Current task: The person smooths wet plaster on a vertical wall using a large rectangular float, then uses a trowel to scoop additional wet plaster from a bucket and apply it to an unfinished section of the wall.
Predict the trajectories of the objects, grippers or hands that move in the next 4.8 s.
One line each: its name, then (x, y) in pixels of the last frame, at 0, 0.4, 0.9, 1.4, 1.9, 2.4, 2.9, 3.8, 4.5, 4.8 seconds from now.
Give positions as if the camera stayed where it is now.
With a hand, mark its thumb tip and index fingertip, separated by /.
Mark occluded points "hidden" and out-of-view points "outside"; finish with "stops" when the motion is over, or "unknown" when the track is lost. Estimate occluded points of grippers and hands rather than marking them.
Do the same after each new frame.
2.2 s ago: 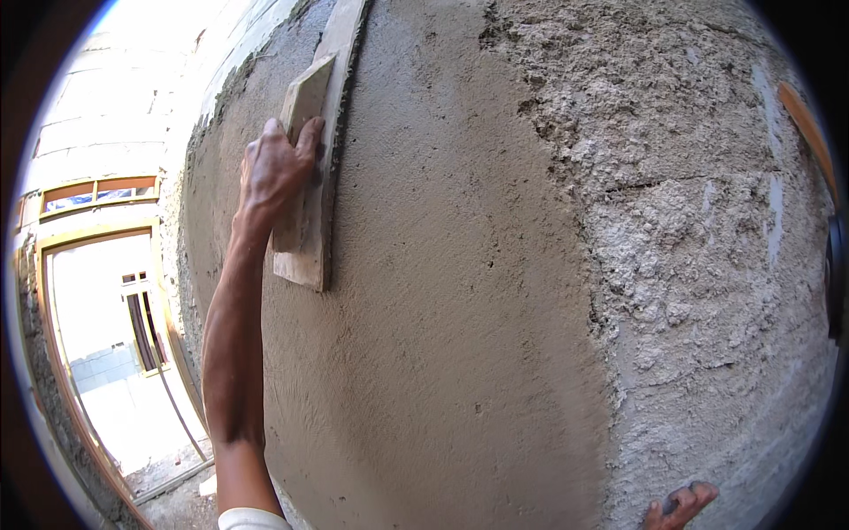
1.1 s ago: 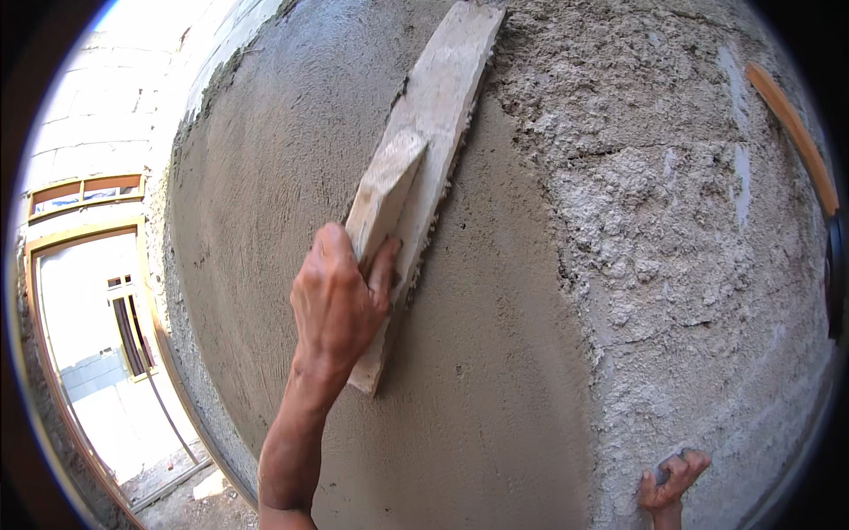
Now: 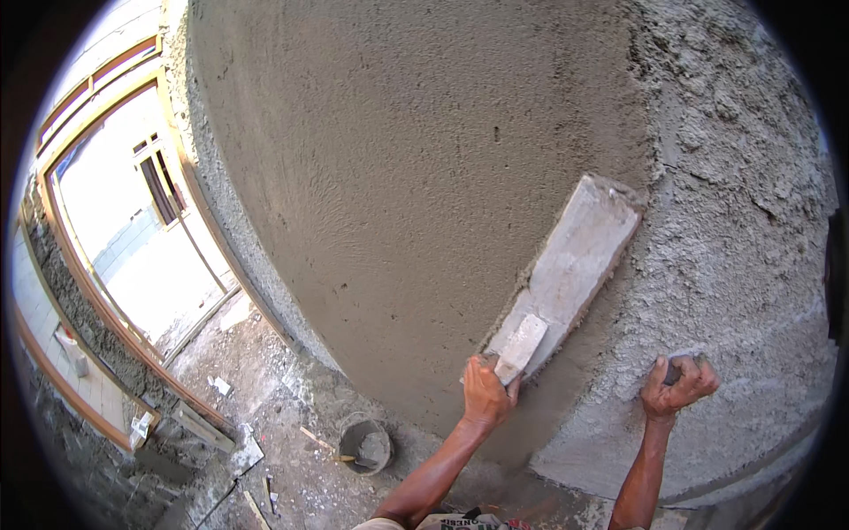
long wooden plastering float: (564, 278) (428, 137) (276, 210) (403, 196) (271, 163) (278, 70) (300, 106) (520, 240) (537, 529) outside
left hand: (513, 363)/(496, 352) (425, 230)/(392, 229) (276, 217)/(270, 226) (409, 277)/(383, 279) (265, 167)/(262, 181) (268, 74)/(260, 91) (287, 130)/(278, 144) (494, 355)/(468, 341) outside/(515, 524) (516, 527)/outside
right hand: (669, 358)/(681, 362) (688, 362)/(698, 363) (698, 369)/(711, 366) (685, 358)/(702, 361) (703, 369)/(718, 364) (698, 368)/(714, 366) (701, 369)/(715, 370) (693, 362)/(705, 370) outside outside

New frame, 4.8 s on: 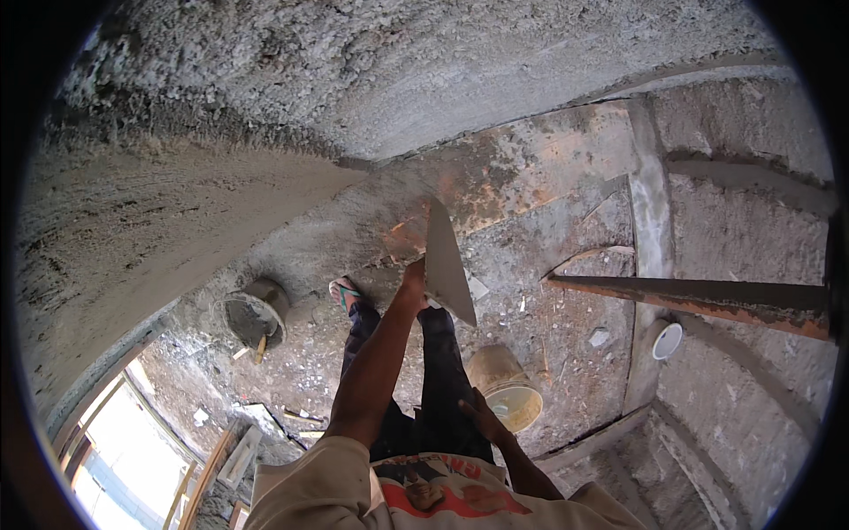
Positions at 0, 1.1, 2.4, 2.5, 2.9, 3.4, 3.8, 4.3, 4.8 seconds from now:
long wooden plastering float: (446, 262) (465, 152) stops
dark mortar bucket with wire handle: (256, 317) (256, 317) (256, 317) (256, 317) (256, 317) (264, 317) (262, 311) (272, 293) (271, 292)
pointed steel trowel with wooden handle: (264, 337) (264, 337) (276, 333) (286, 323) (303, 351) (448, 202) (407, 207) (327, 259) (367, 229)
left hand: (430, 256)/(440, 253) (380, 317)/(384, 322) (280, 391)/(286, 388) (268, 372)/(276, 369) (242, 349)/(249, 344) (240, 344)/(244, 342) (236, 337)/(239, 337) (253, 303)/(255, 311) (255, 296)/(258, 304)
right hand: (461, 402)/(476, 388) (470, 356)/(471, 360) (268, 342)/(276, 338) (274, 340)/(279, 338) (310, 371)/(317, 362) (435, 226)/(438, 222) (404, 221)/(409, 218) (338, 280)/(344, 275) (362, 240)/(371, 235)

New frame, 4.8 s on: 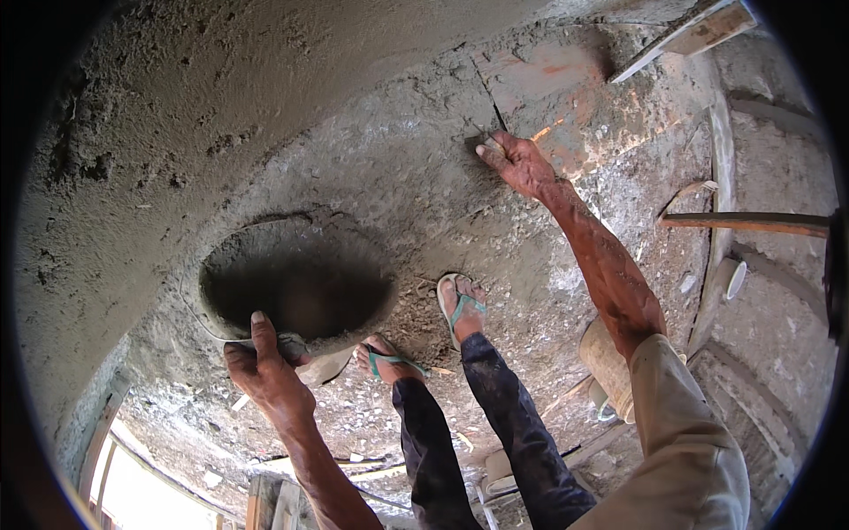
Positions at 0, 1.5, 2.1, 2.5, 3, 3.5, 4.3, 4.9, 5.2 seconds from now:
dark mortar bucket with wire handle: (297, 291) (289, 288) (278, 298) (262, 298) (272, 367) stops
pointed steel trowel with wooden handle: (480, 136) (335, 215) (358, 199) (358, 272) (405, 267) (300, 222) (343, 201) (306, 188) (275, 232)
left hand: (255, 312)/(265, 329) (255, 283)/(264, 299) (260, 275)/(260, 289) (249, 307)/(256, 315) (261, 432)/(266, 426) (259, 430)/(267, 428) (261, 430)/(271, 426) (257, 423)/(263, 414) (255, 426)/(260, 418)
right hand: (483, 154)/(490, 147) (370, 236)/(378, 222) (379, 203)/(385, 194) (400, 267)/(393, 252) (447, 264)/(449, 243) (282, 213)/(300, 189) (370, 197)/(386, 174) (334, 221)/(347, 200) (284, 235)/(295, 213)

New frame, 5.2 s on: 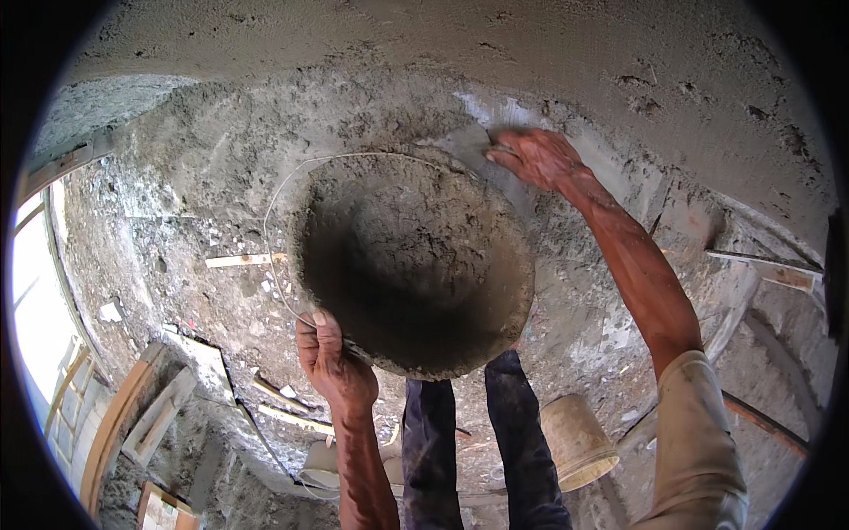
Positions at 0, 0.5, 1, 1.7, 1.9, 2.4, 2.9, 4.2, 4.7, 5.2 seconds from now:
dark mortar bucket with wire handle: (410, 265) (427, 264) (526, 308) (562, 362) (550, 377) stops
pointed steel trowel with wooden handle: (468, 146) (531, 167) (549, 455) (494, 482) (494, 479) (494, 483) (489, 479) (499, 483) (481, 515) (507, 501)
clear plastic water scoop: hidden hidden hidden (563, 469) (563, 469) (563, 469) (566, 472) (535, 424) (582, 474) (581, 486)
left hand: (320, 316)/(332, 310) (340, 316)/(347, 302) (471, 370)/(463, 332) (497, 374)/(496, 358) (491, 385)/(478, 373) (563, 482)/(573, 473) (569, 474)/(576, 466) (546, 434)/(554, 421) (588, 485)/(597, 478) (587, 497)/(595, 490)
right hand: (497, 160)/(510, 153) (552, 239)/(566, 217) (535, 488)/(535, 480) (481, 503)/(477, 500) (480, 501)/(475, 500) (483, 502)/(478, 501) (477, 499)/(472, 500) (489, 497)/(483, 496) (495, 498)/(489, 495) (519, 502)/(514, 496)

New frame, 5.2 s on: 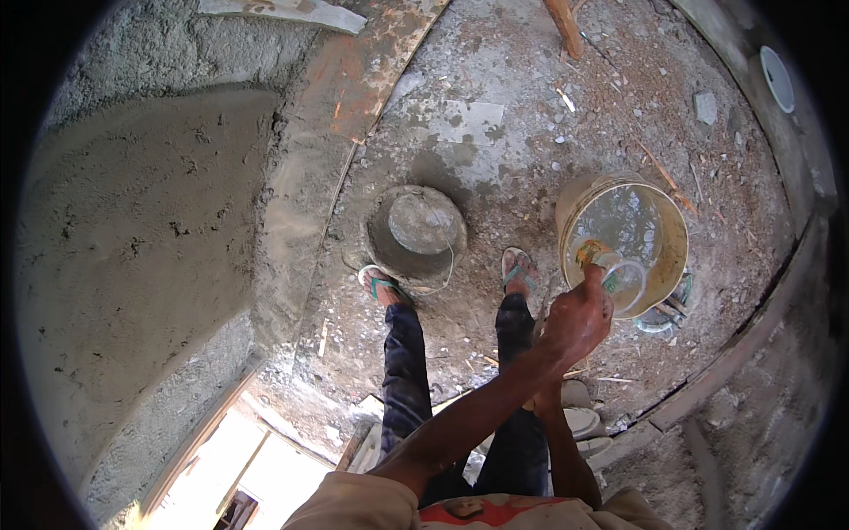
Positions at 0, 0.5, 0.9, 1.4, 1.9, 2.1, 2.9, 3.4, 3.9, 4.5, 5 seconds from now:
dark mortar bucket with wire handle: (417, 236) (417, 236) (364, 266) (305, 339) (302, 345) (314, 362) stops
pointed steel trowel with wooden handle: (522, 366) (547, 331) (509, 353) (463, 383) (355, 325) (329, 302) hidden hidden hidden (375, 291) (341, 318)
clear plastic water scoop: (614, 278) (603, 250) (603, 250) hidden hidden hidden hidden hidden hidden hidden hidden
left hand: (601, 294)/(594, 273) (478, 279)/(458, 267) (364, 290)/(378, 284) (308, 331)/(332, 333) (322, 361)/(336, 361) (325, 358)/(333, 352) (314, 296)/(312, 289) (309, 299)/(309, 292) (305, 317)/(311, 313) (303, 318)/(307, 310) (299, 322)/(303, 314)
right hand: (531, 361)/(533, 356) (539, 359)/(538, 360) (519, 374)/(523, 382) (465, 399)/(475, 401) (369, 338)/(366, 329) (345, 309)/(340, 300) (339, 285)/(341, 280) (349, 283)/(352, 278) (368, 261)/(370, 254) (374, 295)/(384, 285) (344, 312)/(352, 318)

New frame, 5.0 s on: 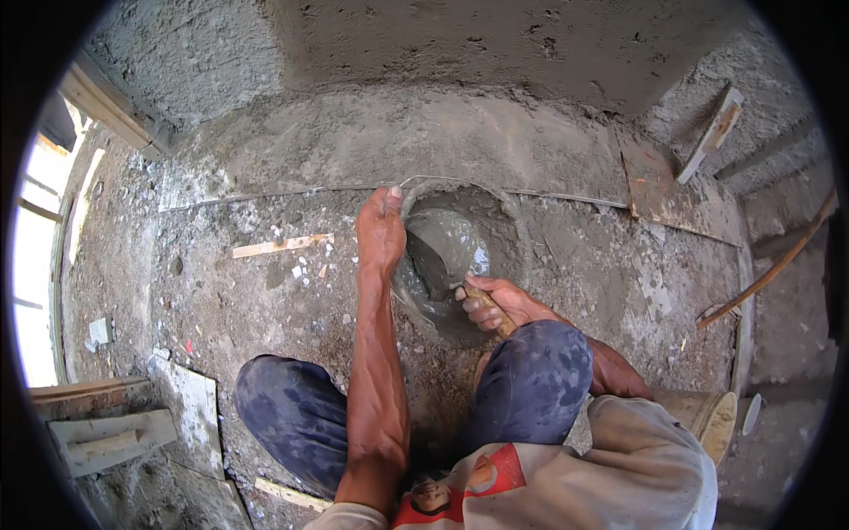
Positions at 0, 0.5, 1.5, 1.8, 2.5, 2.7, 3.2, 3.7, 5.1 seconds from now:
pointed steel trowel with wooden handle: (444, 277) hidden hidden hidden hidden (486, 256) (492, 306) (486, 304) (466, 252)
left hand: (396, 189)/(399, 194) (398, 196)/(400, 204) (421, 199)/(425, 193) (435, 196)/(436, 195) (431, 200)/(425, 206) (419, 192)/(417, 194) (430, 193)/(428, 208) (432, 185)/(431, 189) (414, 190)/(415, 204)
right hand: (470, 278)/(469, 299) (466, 279)/(471, 275) (516, 276)/(519, 269) (500, 259)/(499, 250) (504, 263)/(506, 260) (507, 267)/(508, 267) (494, 313)/(504, 306) (492, 312)/(503, 311) (501, 287)/(501, 275)

